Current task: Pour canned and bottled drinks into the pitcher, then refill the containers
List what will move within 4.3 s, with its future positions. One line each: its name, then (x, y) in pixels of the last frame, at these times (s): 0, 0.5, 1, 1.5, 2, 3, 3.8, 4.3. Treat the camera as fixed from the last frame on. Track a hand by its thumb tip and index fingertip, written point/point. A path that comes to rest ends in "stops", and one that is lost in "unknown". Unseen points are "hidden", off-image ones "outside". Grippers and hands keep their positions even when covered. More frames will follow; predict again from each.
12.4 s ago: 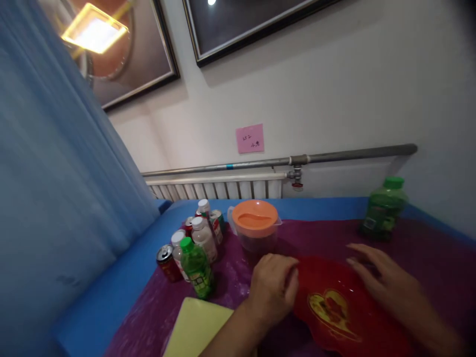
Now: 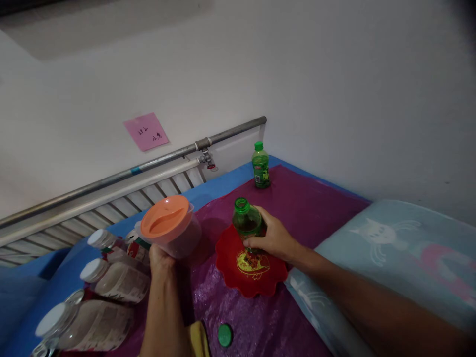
green plastic tea bottle: (248, 224) (262, 222) (270, 220) (264, 226) (271, 230) (296, 187) (285, 181) (285, 181)
green bottle cap: (225, 335) (225, 335) (225, 335) (214, 273) (240, 219) (287, 160) (285, 154) (285, 154)
clear pitcher with orange lid: (181, 229) (176, 230) (169, 232) stops
right hand: (246, 240)/(242, 209) (248, 235)/(245, 204) (249, 232)/(247, 201) (248, 240)/(241, 207) (252, 242)/(238, 212) (271, 197)/(281, 173) (301, 182)/(299, 175) (288, 213)/(288, 212)

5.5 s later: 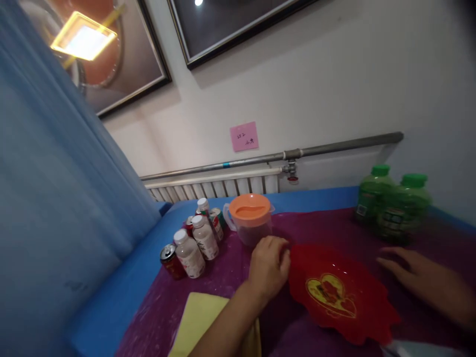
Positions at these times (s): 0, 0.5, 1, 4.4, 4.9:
clear pitcher with orange lid: (251, 221) (251, 221) (251, 221) hidden (271, 230)
clear bottle with white label: (190, 256) (195, 259) (310, 275) (329, 262) (329, 263)
white bottle cap: (180, 236) (182, 236) (260, 267) (277, 305) (277, 305)
left hand: (283, 250)/(290, 246) (190, 237)/(184, 231) (287, 277)/(259, 247) unknown

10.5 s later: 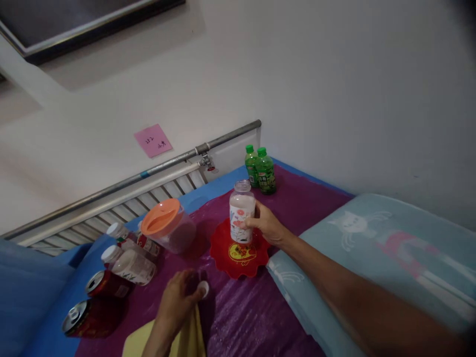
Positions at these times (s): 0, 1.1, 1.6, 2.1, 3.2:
clear bottle with white label: (242, 213) (235, 222) (263, 192) (286, 180) (282, 180)
white bottle cap: hidden (218, 216) (260, 169) (289, 160) (284, 161)
right hand: (240, 223)/(238, 203) (242, 238)/(229, 207) (256, 203)/(263, 181) (277, 185)/(291, 172) (273, 199)/(273, 198)

